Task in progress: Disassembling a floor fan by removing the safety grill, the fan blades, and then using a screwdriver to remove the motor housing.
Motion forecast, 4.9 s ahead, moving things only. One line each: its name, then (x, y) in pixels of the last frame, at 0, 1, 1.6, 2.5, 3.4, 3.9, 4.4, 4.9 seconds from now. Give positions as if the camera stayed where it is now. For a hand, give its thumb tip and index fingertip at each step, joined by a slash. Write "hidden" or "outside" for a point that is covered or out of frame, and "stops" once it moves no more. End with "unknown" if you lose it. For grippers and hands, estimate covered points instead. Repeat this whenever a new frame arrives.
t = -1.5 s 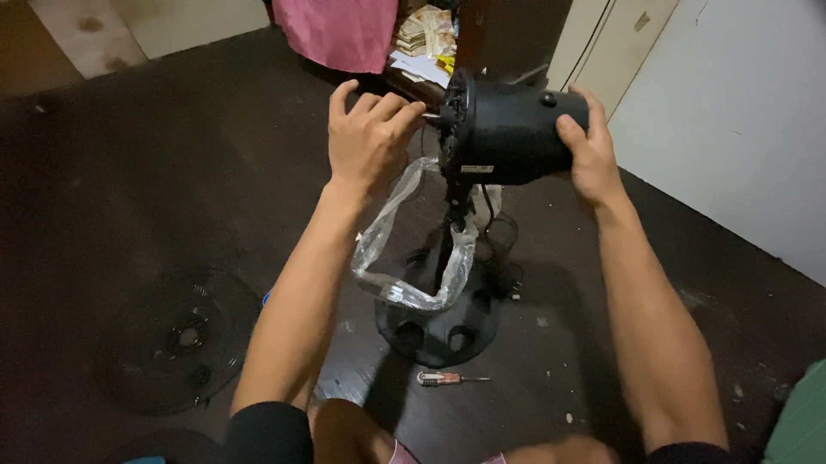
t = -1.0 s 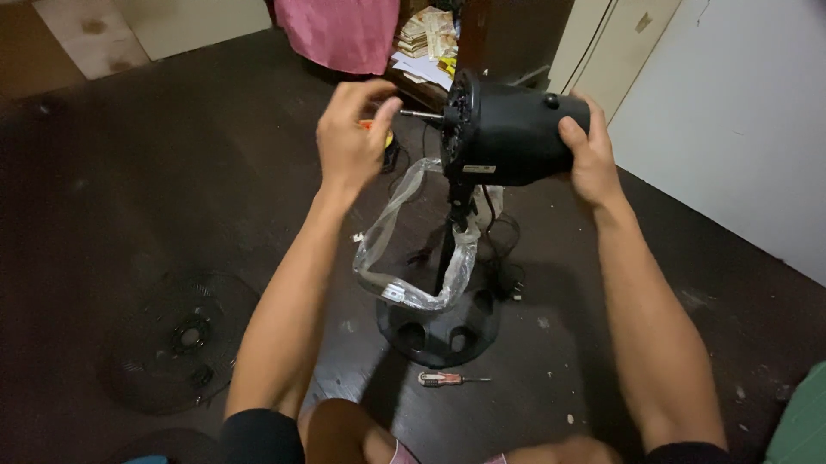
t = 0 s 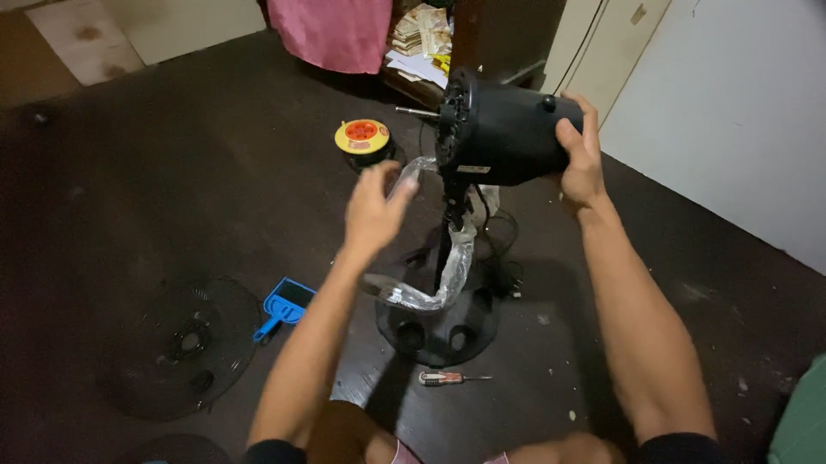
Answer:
black pedestal fan: (456, 200) (453, 199) (459, 204) (455, 209) (468, 222) stops
left hand: (406, 181)/(391, 166) (431, 217)/(405, 191) (459, 226)/(447, 202) (464, 235)/(446, 217) (471, 238)/(451, 230) (436, 156)/(432, 129) (443, 161)/(435, 139) (455, 195)/(448, 178)
right hand: (564, 119)/(566, 93) (565, 129)/(566, 101) (573, 135)/(583, 107) (477, 265)/(478, 268) (517, 244)/(525, 206) (531, 166)/(539, 135) (530, 168)/(543, 134) (525, 173)/(543, 143)

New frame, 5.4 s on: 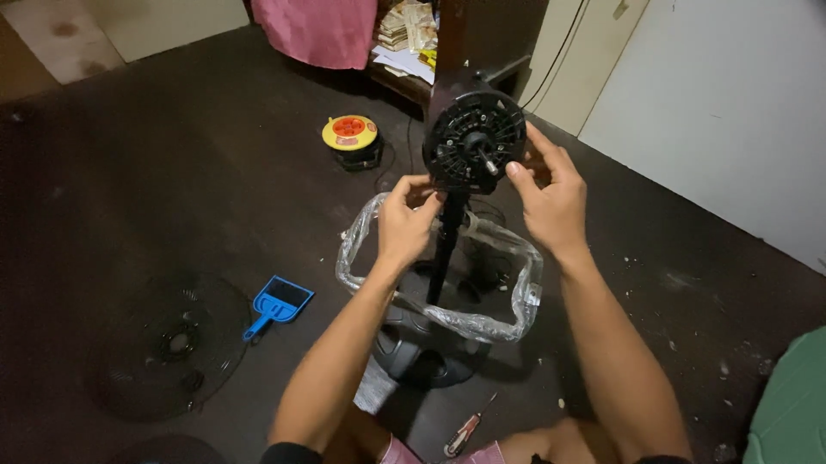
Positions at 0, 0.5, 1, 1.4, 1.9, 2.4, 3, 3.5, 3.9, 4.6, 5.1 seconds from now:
black pedestal fan: (453, 213) (449, 218) (449, 218) (449, 218) (449, 218) (445, 221) (462, 231) (466, 227) stops
screwdriver with stars-and-stripes handle: (467, 429) (467, 429) (467, 429) (473, 419) (551, 399) (545, 384) (581, 350) (583, 349) (585, 341) (589, 341) (654, 296)
left hand: (442, 193)/(432, 177) (417, 237)/(415, 228) (477, 420)/(452, 432) (465, 438)/(443, 428) (491, 395)/(486, 385) (353, 246)/(345, 245) (373, 298)/(362, 296) (431, 157)/(457, 113) (453, 190)/(457, 106) (444, 189)/(451, 105) (465, 162)/(453, 134)
right hand: (514, 162)/(530, 126) (524, 206)/(535, 180) (498, 387)/(485, 382) (478, 397)/(473, 403) (536, 375)/(529, 355) (508, 329)/(512, 319) (552, 303)/(548, 296) (549, 304)/(542, 295) (547, 302)/(540, 292) (547, 302)/(548, 287) (589, 282)/(599, 246)

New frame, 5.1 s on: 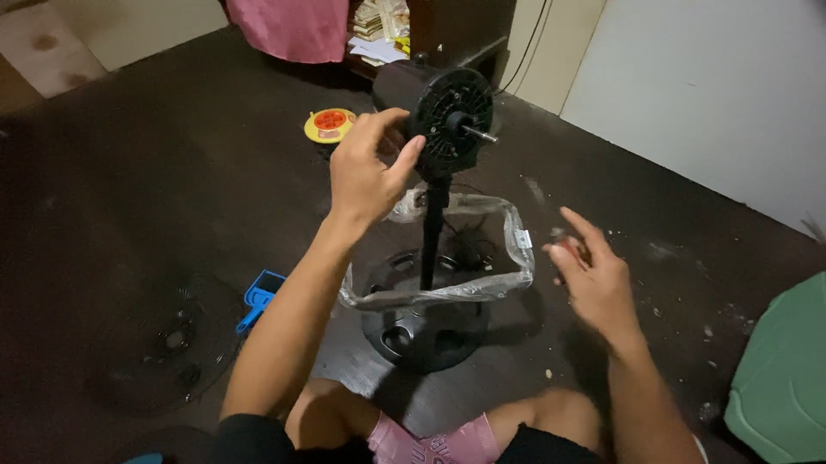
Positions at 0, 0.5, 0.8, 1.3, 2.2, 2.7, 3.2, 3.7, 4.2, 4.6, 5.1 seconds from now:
screwdriver with stars-and-stripes handle: (563, 242) (526, 117) (514, 108) (523, 118) (514, 129) (516, 126) (504, 125) (508, 122) (507, 142) (499, 134) (510, 125)
left hand: (423, 142)/(410, 115) (425, 144)/(406, 113) (425, 146)/(411, 117) (431, 160)/(418, 133) (419, 156)/(409, 144) (400, 145)/(393, 132) (402, 154)/(429, 72) (398, 164)/(420, 72) (378, 80)/(373, 85) (395, 65)/(394, 79) (394, 64)/(405, 87)
right hand: (555, 252)/(564, 217) (495, 134)/(504, 98) (482, 126)/(494, 94) (486, 136)/(501, 104) (487, 139)/(500, 119) (489, 132)/(498, 113) (483, 134)/(495, 91) (479, 131)/(492, 93) (494, 111)/(490, 111) (494, 96)/(487, 149) (491, 112)/(489, 111)

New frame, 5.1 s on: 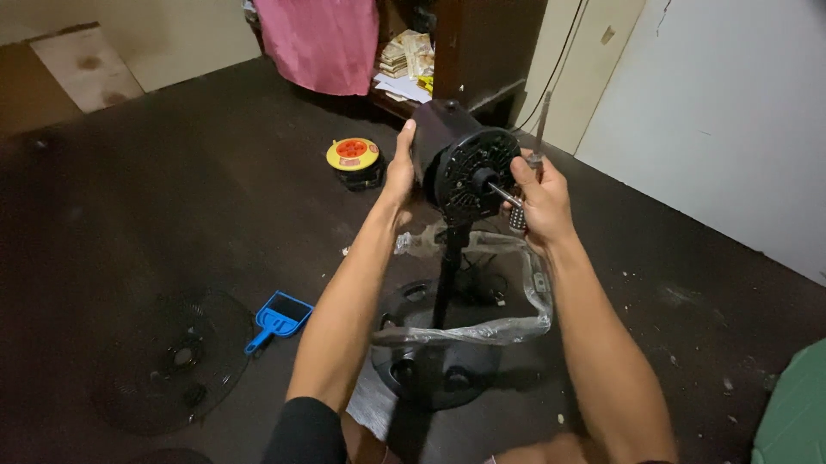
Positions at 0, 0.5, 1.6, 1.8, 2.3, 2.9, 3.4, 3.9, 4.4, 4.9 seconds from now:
black pedestal fan: (456, 240) (456, 240) (457, 238) (451, 237) (450, 236) (459, 244) (462, 252) (478, 263) (472, 280) (475, 279)
screwdriver with stars-and-stripes handle: (532, 170) (539, 166) (550, 182) (527, 175) (520, 176) (572, 192) (566, 243) (615, 267) (632, 262) (626, 265)
left hand: (427, 111)/(432, 129) (410, 120)/(426, 148) (444, 181)/(431, 168) (433, 178)/(423, 164) (425, 180)/(416, 166) (454, 206)/(447, 187) (469, 217)/(458, 201) (519, 276)/(507, 239) (550, 320)/(533, 264) (551, 315)/(538, 263)
right hand: (515, 157)/(512, 155) (511, 161)/(519, 155) (524, 195)/(530, 172) (501, 185)/(509, 162) (491, 189)/(503, 171) (560, 209)/(572, 181) (568, 262)/(567, 233) (614, 287)/(612, 253) (637, 282)/(633, 254) (629, 281)/(620, 256)

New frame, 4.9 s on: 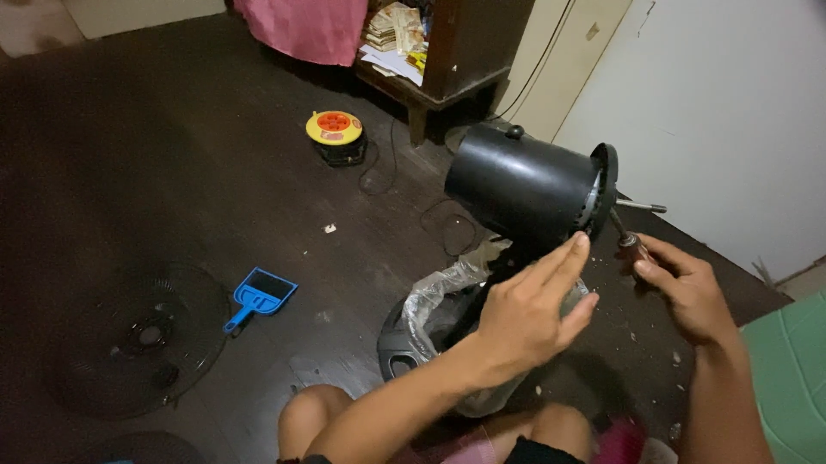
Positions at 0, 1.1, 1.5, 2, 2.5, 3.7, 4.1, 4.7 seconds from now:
black pedestal fan: (514, 255) (509, 236) (491, 212) (494, 213) stops
screwdriver with stars-and-stripes handle: (634, 247) (602, 167) (572, 151) (602, 173) (588, 202) (588, 194) (595, 186) (600, 190)
left hand: (590, 291)/(582, 240) (546, 220)/(537, 187) (498, 180)/(485, 146) (496, 177)/(482, 149) (499, 174)/(483, 145) (501, 178)/(491, 140) stops
right hand: (637, 263)/(627, 239) (558, 164)/(561, 149) (536, 149)/(547, 135) (604, 184)/(600, 171) (601, 222)/(596, 196) (598, 207)/(595, 185) (629, 189)/(595, 183) (630, 192)/(634, 164)

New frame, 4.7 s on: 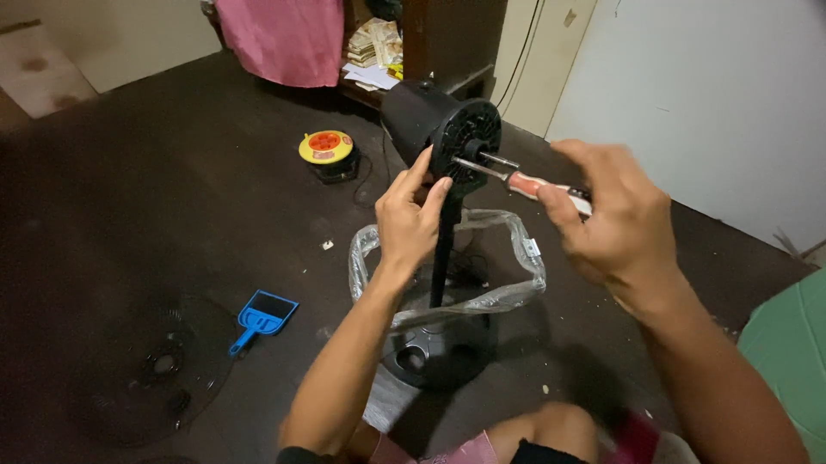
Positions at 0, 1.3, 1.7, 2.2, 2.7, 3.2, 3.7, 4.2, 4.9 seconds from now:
screwdriver with stars-and-stripes handle: (527, 186) (525, 193) (527, 188) (528, 193) (520, 204) (515, 202) (514, 184) (515, 191) (551, 212)
left hand: (444, 181)/(429, 147) (441, 180)/(427, 146) (441, 180)/(427, 145) (439, 181)/(425, 147) (441, 180)/(422, 150) (437, 180)/(418, 151) (437, 170)/(417, 140) (435, 171)/(424, 135) (443, 151)/(442, 164)
right hand: (553, 186)/(558, 156) (543, 220)/(561, 166) (548, 205)/(562, 169) (548, 213)/(570, 171) (525, 233)/(555, 194) (517, 227)/(542, 195) (514, 196)/(546, 159) (521, 219)/(546, 174) (561, 240)/(570, 212)

